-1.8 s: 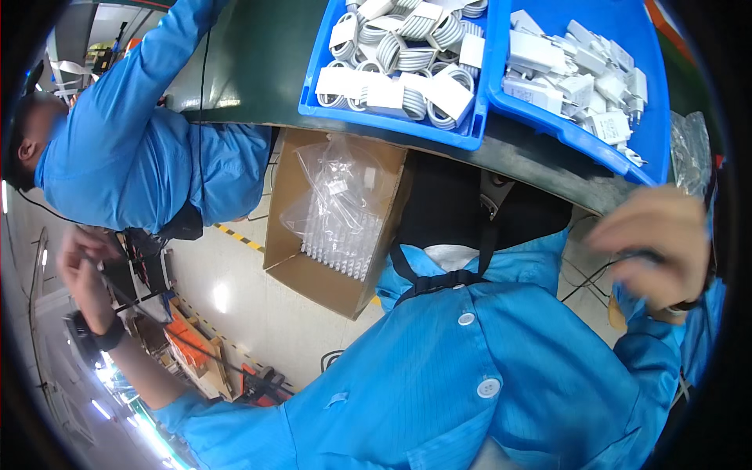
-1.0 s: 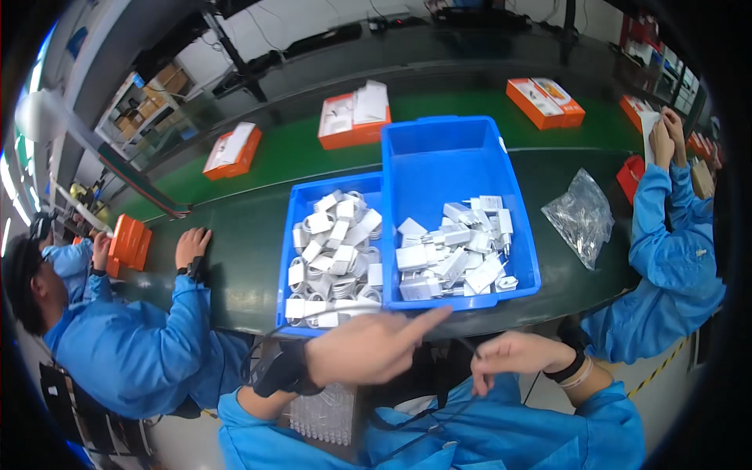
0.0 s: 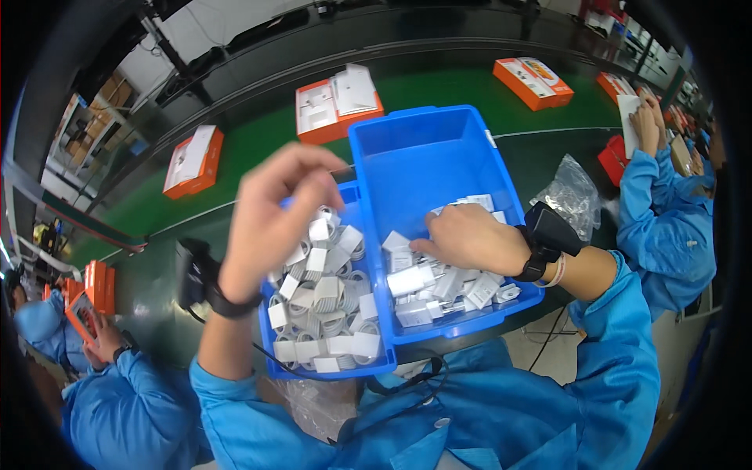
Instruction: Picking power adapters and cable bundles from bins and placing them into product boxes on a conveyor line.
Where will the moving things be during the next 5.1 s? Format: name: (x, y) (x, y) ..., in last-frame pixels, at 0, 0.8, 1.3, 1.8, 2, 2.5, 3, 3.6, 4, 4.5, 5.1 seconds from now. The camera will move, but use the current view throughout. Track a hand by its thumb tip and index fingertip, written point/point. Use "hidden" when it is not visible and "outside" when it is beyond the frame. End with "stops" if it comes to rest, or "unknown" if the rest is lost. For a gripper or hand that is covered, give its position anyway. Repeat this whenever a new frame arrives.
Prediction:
white power adapter: (443, 219) (443, 217) (386, 72) (348, 84) (352, 84) (371, 80) (375, 80) hidden hidden hidden (432, 57)
coiled white cable bundle: hidden hidden (322, 219) (322, 219) (322, 219) (324, 213) (347, 94) (384, 85) (411, 79) (447, 73) (447, 73)
left hand: (323, 180)/(339, 169) (334, 92)/(332, 89) (330, 153)/(330, 150) (328, 241)/(309, 228) (329, 251)/(310, 232) (317, 254)/(312, 231) (344, 110)/(346, 89) (396, 110)/(411, 106) (419, 104)/(418, 99) (387, 89)/(394, 90) (321, 228)/(309, 214)
right hand: (421, 253)/(440, 234) (450, 239)/(458, 214) (392, 88)/(388, 64) (353, 92)/(342, 76) (357, 93)/(347, 79) (377, 87)/(367, 74) (379, 91)/(368, 78) (384, 80)/(378, 74) (390, 82)/(386, 76) (391, 60)/(392, 58) (447, 232)/(440, 211)

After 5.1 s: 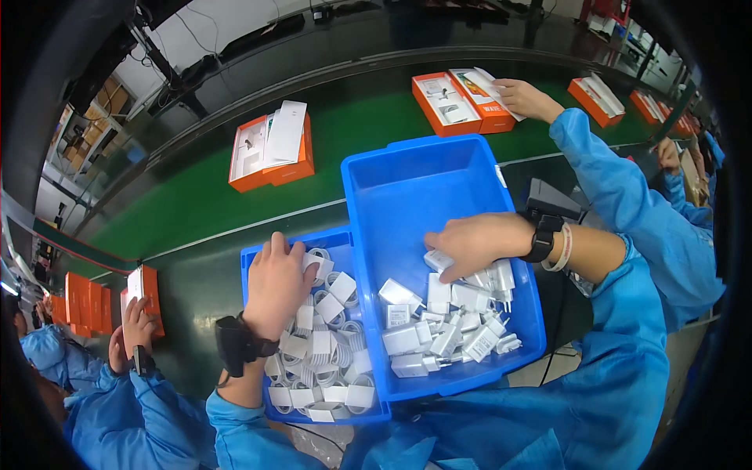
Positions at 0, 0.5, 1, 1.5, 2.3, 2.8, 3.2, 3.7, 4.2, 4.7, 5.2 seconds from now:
white power adapter: (439, 261) (431, 255) (394, 227) (359, 206) (318, 67) (301, 98) (308, 102) (323, 103) (345, 104) stops
coiled white cable bundle: hidden hidden (273, 283) (249, 261) (297, 142) (305, 139) (321, 138) (334, 131) (357, 130) stops
white power adapter: (399, 295) (399, 295) (399, 295) (399, 295) (399, 295) (399, 295) (399, 295) (399, 295) (399, 295) (400, 279) (399, 280)
left hand: (313, 270)/(299, 255) (312, 276)/(289, 256) (284, 280)/(282, 262) (266, 250)/(265, 241) (301, 141)/(293, 133) (310, 143)/(306, 130) (322, 145)/(325, 140) (341, 146)/(339, 137) (310, 141)/(309, 137) (333, 291)/(321, 276) (364, 296)/(339, 262)
right hand: (449, 278)/(442, 251) (440, 268)/(427, 238) (409, 231)/(389, 215) (366, 204)/(354, 190) (327, 76)/(328, 50) (301, 104)/(306, 91) (309, 113)/(314, 97) (330, 106)/(333, 97) (330, 94)/(324, 93) (401, 299)/(403, 273) (397, 299)/(401, 272)

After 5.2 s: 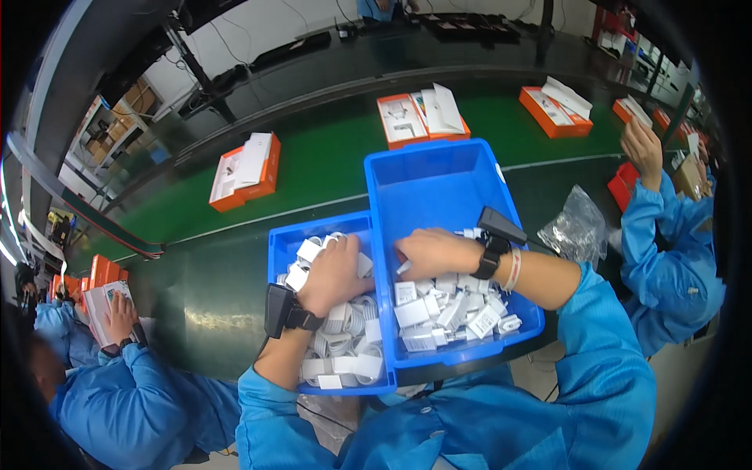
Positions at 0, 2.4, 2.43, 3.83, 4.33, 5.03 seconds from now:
white power adapter: (404, 266) (408, 247) (408, 248) (407, 238) (410, 239) (312, 115)
coiled white cable bundle: (362, 264) (360, 267) (361, 267) (353, 257) (355, 256) (346, 242)
left hand: (374, 280)/(353, 249) (368, 282)/(358, 252) (368, 282)/(357, 253) (362, 275)/(354, 231) (364, 270)/(360, 236) (354, 245)/(349, 225)
right hand: (402, 283)/(407, 261) (416, 262)/(400, 239) (416, 261)/(401, 238) (416, 247)/(413, 225) (419, 249)/(412, 224) (326, 118)/(323, 100)

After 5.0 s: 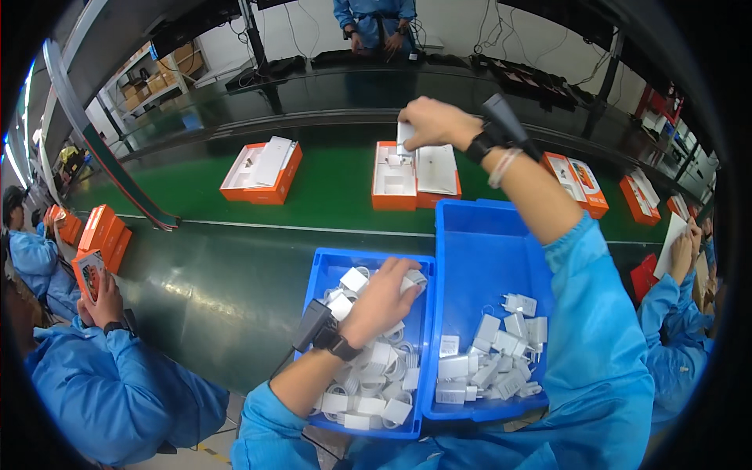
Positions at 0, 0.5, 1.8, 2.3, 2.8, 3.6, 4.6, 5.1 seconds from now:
white power adapter: (405, 136) (408, 151) (435, 159) stops
coiled white cable bundle: (412, 282) (410, 280) (449, 179) (458, 187) (484, 188) (484, 188) (484, 188) hidden
white power adapter: (519, 304) (519, 304) (519, 304) (519, 304) (519, 304) (512, 287) (492, 251) (495, 271)
left hand: (419, 287)/(418, 265) (416, 286)/(416, 263) (381, 248)/(371, 224) (385, 250)/(384, 230) (402, 256)/(403, 249) (391, 291)/(378, 267) (389, 295)/(381, 265) (390, 299)/(385, 268)
right hand: (416, 144)/(415, 124) (413, 158)/(413, 145) (448, 187)/(445, 168) (458, 197)/(452, 180) (474, 178)/(473, 175) (517, 304)/(511, 278) (479, 258)/(485, 240) (502, 209)/(503, 212)

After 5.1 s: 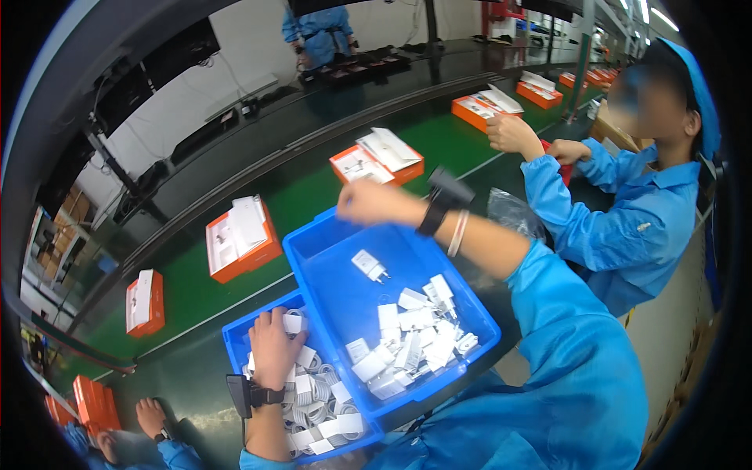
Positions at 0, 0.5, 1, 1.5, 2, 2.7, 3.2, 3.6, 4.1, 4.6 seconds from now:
white power adapter: (353, 163) hidden hidden hidden hidden hidden hidden hidden hidden (402, 142)
left hand: (303, 336)/(284, 314) (309, 340)/(289, 318) (310, 341)/(290, 317) (311, 342)/(292, 320) (313, 342)/(292, 319) (308, 347)/(290, 323) (304, 351)/(288, 325) (303, 351)/(288, 325) (304, 356)/(289, 329) (302, 357)/(286, 331)
right hand: (344, 211)/(350, 211) (365, 154)/(369, 152) (378, 155)/(380, 154) (383, 155)/(387, 155) (385, 151)/(397, 142) (389, 152)/(404, 146) (394, 152)/(408, 146) (401, 149)/(408, 145) stops

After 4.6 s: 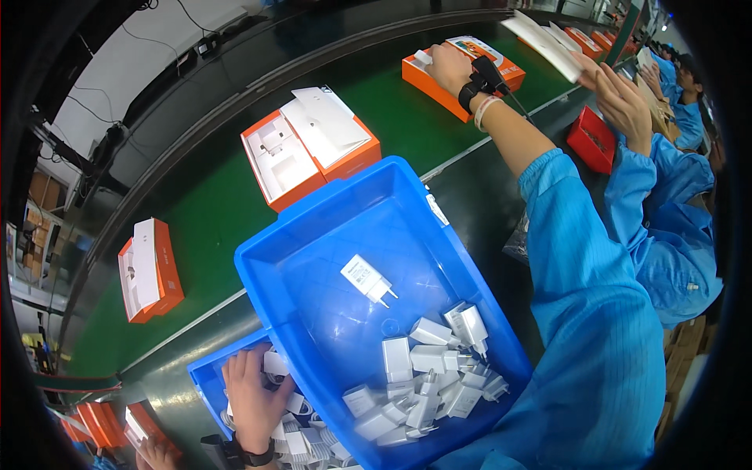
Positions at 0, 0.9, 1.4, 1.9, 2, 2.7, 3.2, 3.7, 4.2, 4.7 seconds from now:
white power adapter: (423, 58) (436, 60) (449, 59) (486, 58) (486, 58) hidden hidden hidden hidden hidden
white power adapter: (367, 280) (367, 280) (367, 280) (367, 280) (367, 280) (344, 60) (369, 62) (384, 64) (398, 66) (398, 66)
coiled white cable bundle: (276, 363) (276, 363) (276, 363) (275, 362) (278, 358) (280, 357) (280, 355) (281, 356) (244, 348) (317, 141)
left hand: (292, 380)/(269, 352) (292, 386)/(267, 358) (292, 387)/(267, 360) (283, 369)/(269, 347) (286, 358)/(273, 341) (296, 352)/(281, 337) (295, 357)/(281, 342) (295, 359)/(282, 343) (260, 342)/(241, 326) (268, 356)/(254, 335)
right hand: (428, 64)/(433, 57) (436, 69)/(446, 63) (448, 62)/(450, 61) (407, 116)/(390, 107) (389, 254)/(369, 234) (354, 77)/(338, 50) (374, 69)/(361, 49) (393, 72)/(379, 56) (275, 290)/(235, 263) (353, 174)/(310, 116)

